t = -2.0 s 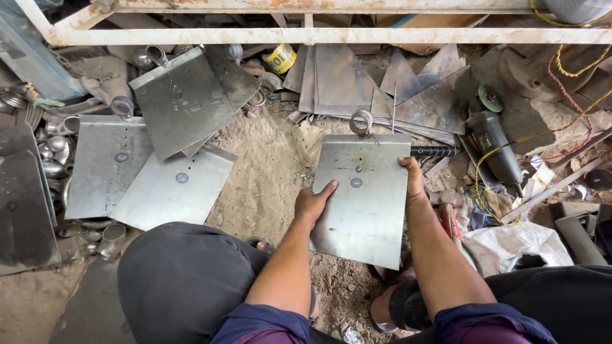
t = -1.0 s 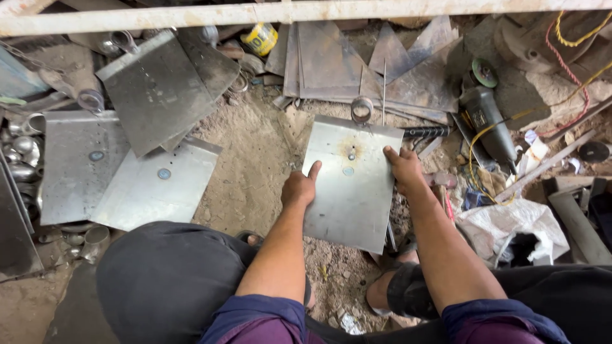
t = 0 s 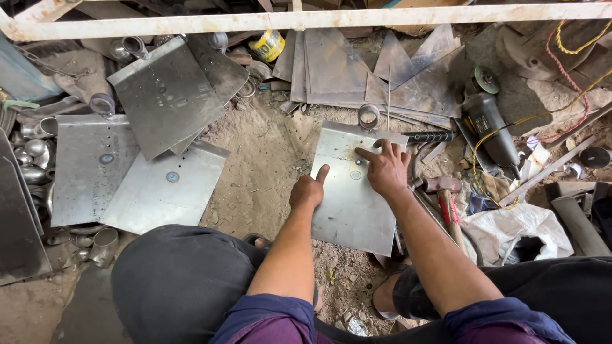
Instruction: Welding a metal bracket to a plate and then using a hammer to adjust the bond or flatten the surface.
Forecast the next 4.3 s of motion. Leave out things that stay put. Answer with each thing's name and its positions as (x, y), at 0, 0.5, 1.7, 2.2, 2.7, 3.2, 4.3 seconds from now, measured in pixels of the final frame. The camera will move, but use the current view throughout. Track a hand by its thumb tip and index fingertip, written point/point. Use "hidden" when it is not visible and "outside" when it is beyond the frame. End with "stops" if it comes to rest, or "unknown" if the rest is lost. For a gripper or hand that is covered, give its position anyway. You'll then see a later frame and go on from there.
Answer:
right hand: (377, 160)/(363, 149) (380, 154)/(374, 139) (387, 231)/(400, 213) (393, 227)/(404, 217) (394, 163)/(397, 149) (379, 163)/(382, 150) (380, 159)/(386, 144)

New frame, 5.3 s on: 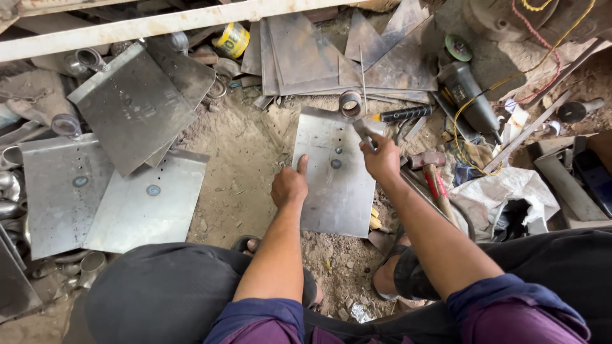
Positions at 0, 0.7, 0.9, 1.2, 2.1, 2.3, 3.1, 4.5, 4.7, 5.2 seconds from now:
small flat metal chisel: (365, 136) (353, 143) (365, 136) (357, 139) (380, 135) (347, 149) (362, 144) (401, 179) (400, 177) (392, 179)
right hand: (357, 148)/(360, 134) (356, 150)/(358, 135) (359, 145)/(365, 130) (364, 145)/(369, 131) (367, 147)/(374, 133) (350, 155)/(354, 139) (360, 153)/(365, 141) (396, 184)/(397, 179) (394, 187)/(394, 180) (386, 185)/(393, 183)

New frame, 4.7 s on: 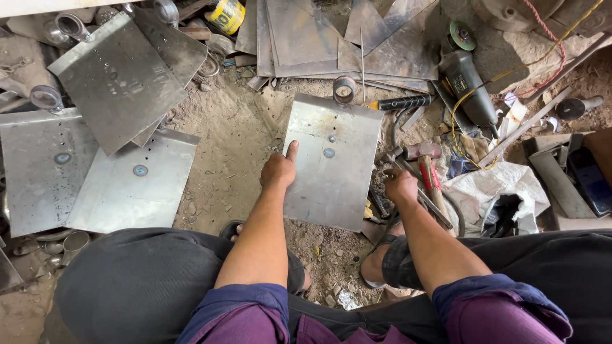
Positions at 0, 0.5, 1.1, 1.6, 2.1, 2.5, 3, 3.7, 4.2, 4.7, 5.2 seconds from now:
small flat metal chisel: (392, 169) (385, 171) (382, 170) (398, 135) (353, 118) (343, 121) (355, 123) hidden hidden hidden hidden
left hand: (296, 142)/(283, 164) (296, 143)/(283, 166) (296, 144)/(283, 166) (297, 143)/(286, 165) (298, 143)/(287, 165) (297, 142)/(288, 166) (297, 143)/(288, 165) (297, 145)/(288, 165) (300, 149)/(295, 160) (306, 155)/(296, 164) (307, 153)/(294, 166)
right hand: (386, 178)/(386, 171) (378, 176)/(385, 175) (377, 174)/(388, 176) (392, 134)/(393, 131) (344, 116)/(348, 113) (338, 120)/(338, 115) (348, 123)/(350, 122) (365, 151)/(367, 153) (363, 143)/(367, 145) (362, 145)/(360, 146) (361, 145)/(363, 149)

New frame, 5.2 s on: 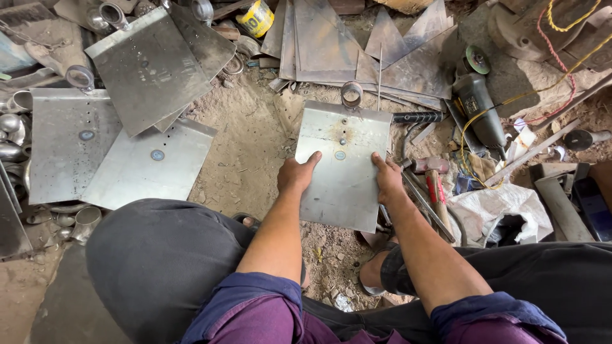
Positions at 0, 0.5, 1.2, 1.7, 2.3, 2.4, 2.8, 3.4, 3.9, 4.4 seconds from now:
yellow and black welding electrode holder: (407, 118) (407, 118) (407, 118) (400, 119) (436, 87) (444, 88) (491, 106) (410, 144) (404, 142) (401, 140)
left hand: (321, 155)/(307, 167) (320, 158)/(309, 170) (317, 152)/(304, 163) (318, 149)/(301, 160) (315, 150)/(299, 163) (314, 148)/(299, 163) (316, 149)/(302, 166) (310, 149)/(301, 164) stops
right hand: (375, 153)/(376, 157) (374, 154)/(370, 158) (405, 110)/(409, 114) (406, 126)/(406, 115) (444, 104)/(449, 90) (454, 104)/(458, 94) (496, 118)/(479, 123) (395, 180)/(418, 166) (387, 178)/(412, 159) (385, 177)/(408, 161)

